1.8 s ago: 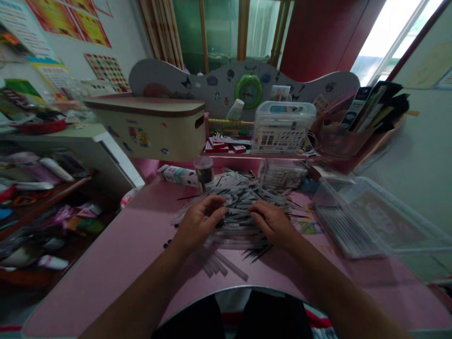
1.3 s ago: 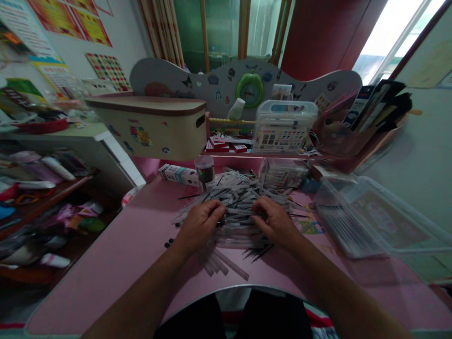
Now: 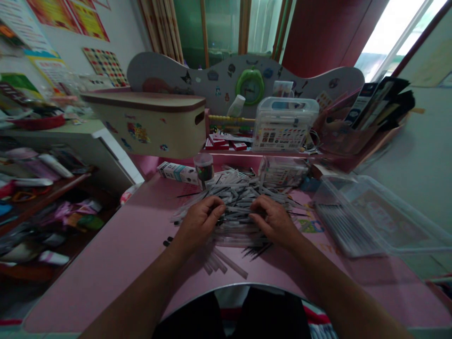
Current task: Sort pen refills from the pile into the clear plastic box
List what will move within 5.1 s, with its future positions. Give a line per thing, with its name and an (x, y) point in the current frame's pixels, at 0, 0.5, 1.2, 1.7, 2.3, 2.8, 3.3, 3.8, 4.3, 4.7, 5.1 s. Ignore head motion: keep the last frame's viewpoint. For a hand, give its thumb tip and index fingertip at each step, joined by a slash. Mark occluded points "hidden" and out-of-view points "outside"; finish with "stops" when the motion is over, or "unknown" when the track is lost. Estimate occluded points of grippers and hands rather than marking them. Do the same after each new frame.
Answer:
translucent gray pen: (237, 210) (239, 210) (237, 208) (237, 211) (217, 192) (227, 199) (235, 202) (242, 210) stops
left hand: (224, 206)/(223, 214) (228, 212)/(232, 209) (223, 206)/(224, 213) (229, 216)/(231, 212) (215, 199)/(212, 193) (224, 204)/(225, 199) (224, 205)/(227, 202) (232, 216)/(236, 218) (232, 217)/(237, 218) (234, 218)/(238, 219) (234, 217)/(238, 215)
right hand: (253, 214)/(253, 215) (250, 214)/(247, 215) (251, 213)/(248, 214) (247, 217)/(244, 216) (234, 226)/(235, 223) (264, 198)/(259, 198) (265, 197)/(261, 197) (258, 202)/(255, 202) (259, 201)/(256, 203) (257, 200)/(256, 202) (265, 194)/(256, 193)

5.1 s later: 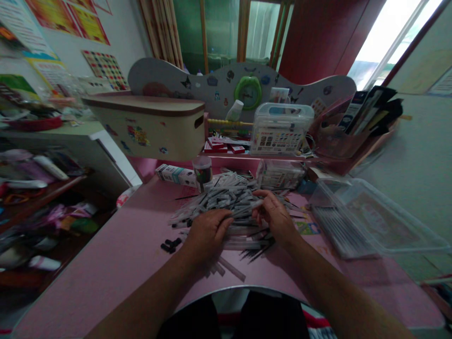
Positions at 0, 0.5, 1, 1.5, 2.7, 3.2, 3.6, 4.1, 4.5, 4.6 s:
translucent gray pen: (242, 212) (240, 212) (240, 212) (240, 212) (356, 202) hidden hidden hidden hidden hidden
left hand: (232, 219)/(236, 217) (231, 218)/(236, 216) (229, 217)/(234, 215) (230, 219)/(234, 216) (226, 216)/(223, 191) (225, 215)/(224, 194) (222, 213)/(220, 193) (212, 202)/(210, 189) (208, 199)/(207, 187) (208, 199)/(207, 188)
right hand: (262, 197)/(253, 196) (256, 202)/(253, 203) (255, 203)/(253, 202) (252, 208)/(250, 198) (352, 199)/(364, 205) unknown

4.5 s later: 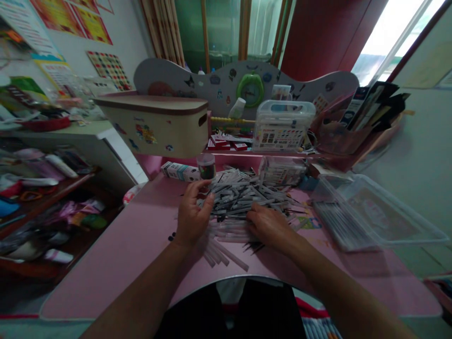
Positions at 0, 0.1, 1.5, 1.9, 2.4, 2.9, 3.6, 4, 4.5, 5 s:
translucent pen barrel: hidden hidden (203, 191) (190, 190) (193, 190) (196, 191) (196, 190) (200, 191) (211, 197) (212, 196)
thin pen refill: hidden hidden hidden hidden hidden hidden (246, 242) (243, 230) (244, 211) (242, 210)
left hand: (212, 194)/(211, 183) (212, 194)/(211, 183) (199, 182)/(203, 189) (192, 182)/(197, 187) (197, 182)/(199, 186) (201, 184)/(203, 187) (202, 185)/(204, 187) (206, 187)/(207, 189) (214, 196)/(215, 197) (221, 195)/(217, 196)
right hand: (252, 223)/(250, 224) (252, 223)/(250, 224) (251, 214)/(248, 217) (243, 222)/(237, 222) (248, 219)/(247, 220) (250, 218)/(249, 219) (256, 245)/(255, 247) (250, 228)/(247, 231) (249, 212)/(244, 211) (248, 213)/(239, 213)

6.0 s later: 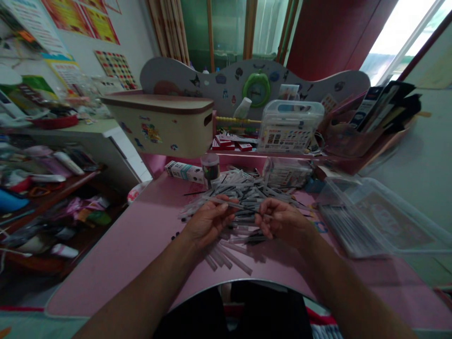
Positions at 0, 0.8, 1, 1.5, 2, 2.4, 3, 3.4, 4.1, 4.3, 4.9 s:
translucent pen barrel: (221, 202) (237, 215) (238, 215) (260, 195) (266, 215) (267, 226) (261, 207) (249, 212) (247, 215) stops
small black end cap: hidden hidden hidden hidden (176, 237) (178, 238) (211, 207) (241, 210) hidden hidden hidden
left hand: (229, 206)/(225, 200) (238, 219)/(234, 213) (240, 220)/(237, 215) (220, 199)/(219, 194) (167, 238)/(174, 236) (168, 240)/(177, 241) (213, 209)/(214, 207) (243, 210)/(243, 206) (243, 217)/(247, 214) (243, 216)/(246, 215) (240, 218)/(248, 221)
right hand: (272, 217)/(263, 212) (255, 225)/(254, 219) (255, 229)/(250, 219) (277, 199)/(277, 191) (278, 194)/(275, 195) (276, 197)/(272, 196) (264, 208)/(255, 205) (258, 218)/(254, 217) (255, 220)/(248, 218) (254, 220)/(247, 219) (252, 221)/(245, 220)

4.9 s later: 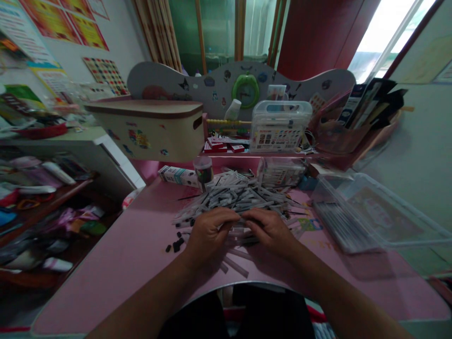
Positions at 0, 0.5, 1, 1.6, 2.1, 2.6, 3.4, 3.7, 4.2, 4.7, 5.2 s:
translucent pen barrel: (241, 219) (239, 220) (239, 219) (240, 220) (239, 220) (239, 220) (240, 221) (240, 221) (238, 215) (239, 213) (238, 210)
left hand: (234, 221)/(242, 223) (235, 215)/(231, 230) (239, 223)/(238, 215) (237, 221)/(236, 222) (237, 224)/(238, 216) (234, 221)/(237, 224) (234, 221)/(237, 223) (234, 219)/(236, 225) (228, 212)/(229, 211) (229, 216)/(234, 217) (228, 214)/(232, 213)
right hand: (247, 223)/(239, 222) (246, 223)/(239, 223) (247, 223)/(238, 223) (247, 223)/(239, 223) (247, 223)/(239, 223) (247, 223)/(239, 222) (247, 223)/(239, 223) (246, 224)/(239, 224) (252, 220)/(246, 211) (256, 212)/(253, 207) (260, 231)/(257, 235)

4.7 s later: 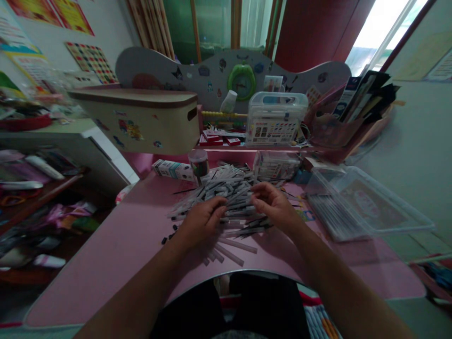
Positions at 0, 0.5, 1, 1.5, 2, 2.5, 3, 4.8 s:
left hand: (225, 208)/(230, 209) (223, 206)/(228, 205) (230, 212)/(231, 218) (229, 214)/(231, 217) (227, 214)/(230, 218) (227, 213)/(230, 217) (230, 215)/(234, 217) (219, 204)/(224, 198)
right hand: (251, 204)/(248, 199) (255, 222)/(252, 226) (262, 192)/(265, 189) (251, 201)/(253, 197) (251, 202)/(253, 200) (251, 201)/(253, 199) (247, 213)/(241, 200) (337, 215)/(340, 219)

